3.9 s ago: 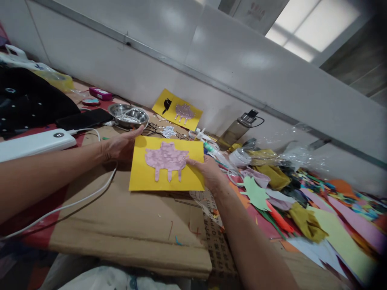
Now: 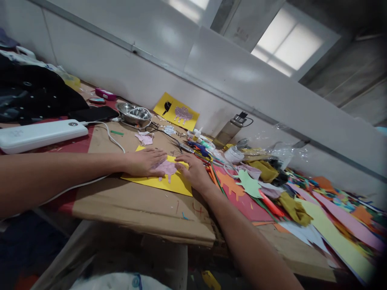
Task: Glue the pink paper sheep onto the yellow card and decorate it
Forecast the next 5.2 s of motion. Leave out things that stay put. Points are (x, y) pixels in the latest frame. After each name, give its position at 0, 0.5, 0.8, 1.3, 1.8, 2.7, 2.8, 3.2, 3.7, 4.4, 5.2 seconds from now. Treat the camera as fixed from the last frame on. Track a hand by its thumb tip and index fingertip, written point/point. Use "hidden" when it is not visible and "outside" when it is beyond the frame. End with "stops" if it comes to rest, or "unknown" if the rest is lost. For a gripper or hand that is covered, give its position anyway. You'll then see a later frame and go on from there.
yellow card with pink sheep: (163, 171) (160, 169) (159, 169) (158, 168) (155, 168) (156, 174) (156, 175) (156, 176) (154, 171) (159, 172) (159, 172)
left hand: (165, 175)/(167, 158) (165, 174)/(166, 156) (166, 174)/(166, 153) (166, 174)/(165, 153) (163, 149)/(163, 149) (140, 122)/(146, 124) (139, 121)/(145, 121) (150, 128)/(149, 129) (156, 137)/(152, 139) (165, 134)/(161, 135) (158, 128)/(153, 130)
right hand: (175, 163)/(173, 164) (168, 167)/(165, 169) (167, 168)/(164, 162) (166, 167)/(160, 165) (160, 173)/(161, 155) (145, 160)/(145, 143) (141, 164)/(142, 145) (138, 170)/(138, 152) (159, 169)/(150, 154) (167, 142)/(166, 136) (166, 145)/(165, 146)

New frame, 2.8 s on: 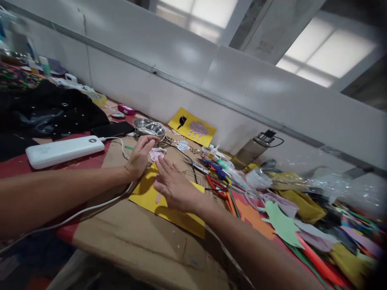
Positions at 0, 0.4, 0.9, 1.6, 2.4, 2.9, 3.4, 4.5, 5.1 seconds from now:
long white strip: hidden hidden hidden hidden hidden (151, 115) (158, 114) (167, 81) (159, 106)
left hand: (153, 140)/(158, 140) (163, 148)/(162, 149) (168, 158)/(164, 159) (178, 158)/(173, 156) (170, 149)/(166, 150) (153, 118)/(151, 118) (155, 117)/(151, 115) (181, 73)/(181, 80) (157, 76)/(161, 80)
right hand: (149, 187)/(154, 165) (146, 192)/(149, 171) (168, 195)/(160, 177) (179, 165)/(179, 158) (178, 168)/(176, 169) (194, 177)/(192, 186) (191, 182)/(190, 190) (177, 146)/(178, 141) (174, 159)/(166, 163)

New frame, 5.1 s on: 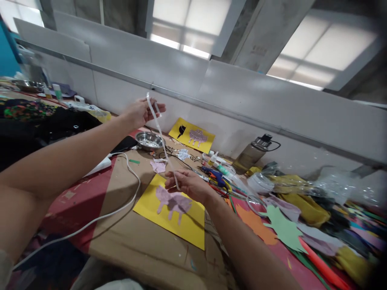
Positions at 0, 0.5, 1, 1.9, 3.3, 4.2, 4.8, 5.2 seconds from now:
long white strip: (157, 125) (135, 129) (127, 158) (143, 187) (168, 177) (174, 190) (175, 193) (175, 195)
left hand: (154, 98)/(157, 101) (151, 115)/(154, 116) (158, 122)/(160, 127) (177, 170)/(181, 176) (173, 173)/(169, 178) (181, 184)/(178, 188) (181, 191)/(182, 190) (179, 191)/(181, 191)
right hand: (173, 172)/(166, 175) (169, 188)/(168, 187) (169, 163)/(169, 159) (182, 176)/(183, 173) (183, 184)/(184, 184) (179, 183)/(180, 184) (180, 184)/(181, 184) (182, 184)/(181, 185)

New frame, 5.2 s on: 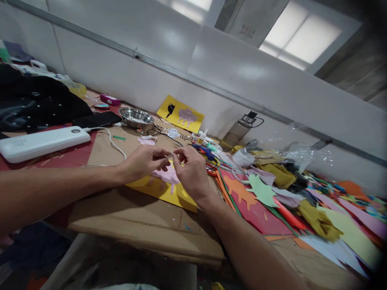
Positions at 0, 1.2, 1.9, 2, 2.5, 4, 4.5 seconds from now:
long white strip: (169, 155) (107, 133) (104, 131) stops
small white snippet: hidden (181, 150) (173, 157) (172, 158) (171, 157) (162, 140) (161, 137)
left hand: (171, 162)/(173, 162) (149, 138)/(148, 137) (171, 157)/(171, 160) (172, 158)/(168, 161) (172, 157)/(166, 160) (162, 141)/(160, 143) (162, 137)/(158, 140)
right hand: (174, 155)/(173, 157) (184, 152)/(182, 153) (178, 156)/(174, 157) (176, 158)/(172, 158) (176, 158)/(172, 156) (228, 164)/(228, 157) (210, 159)/(210, 154)

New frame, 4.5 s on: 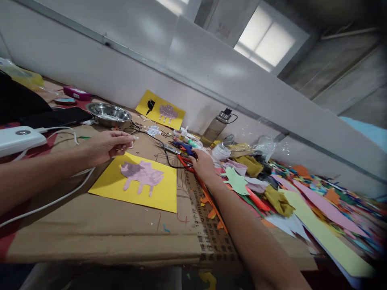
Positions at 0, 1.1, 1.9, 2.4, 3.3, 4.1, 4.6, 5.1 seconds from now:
red and yellow handled scissors: (181, 158) (181, 158) (181, 158) (181, 158) (182, 158) (202, 147) (236, 159) (174, 180)
right hand: (191, 156)/(190, 151) (253, 200)/(250, 194) (248, 180)/(245, 176) (199, 160)/(197, 161) (189, 164)/(187, 156) (212, 151)/(206, 143) (244, 171)/(241, 165) (183, 192)/(182, 181)

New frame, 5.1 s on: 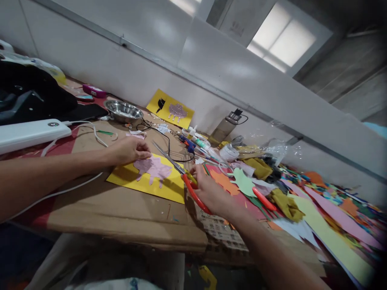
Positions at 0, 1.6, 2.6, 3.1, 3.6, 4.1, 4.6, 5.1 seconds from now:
small white snippet: hidden (173, 134) (174, 134) (173, 135) (169, 140) stops
red and yellow handled scissors: (184, 174) (188, 155) (192, 150) (190, 155) (186, 156) stops
right hand: (191, 186)/(191, 176) (181, 160)/(178, 154) (188, 155)/(182, 157) (183, 160)/(180, 154) (180, 167)/(180, 154) stops

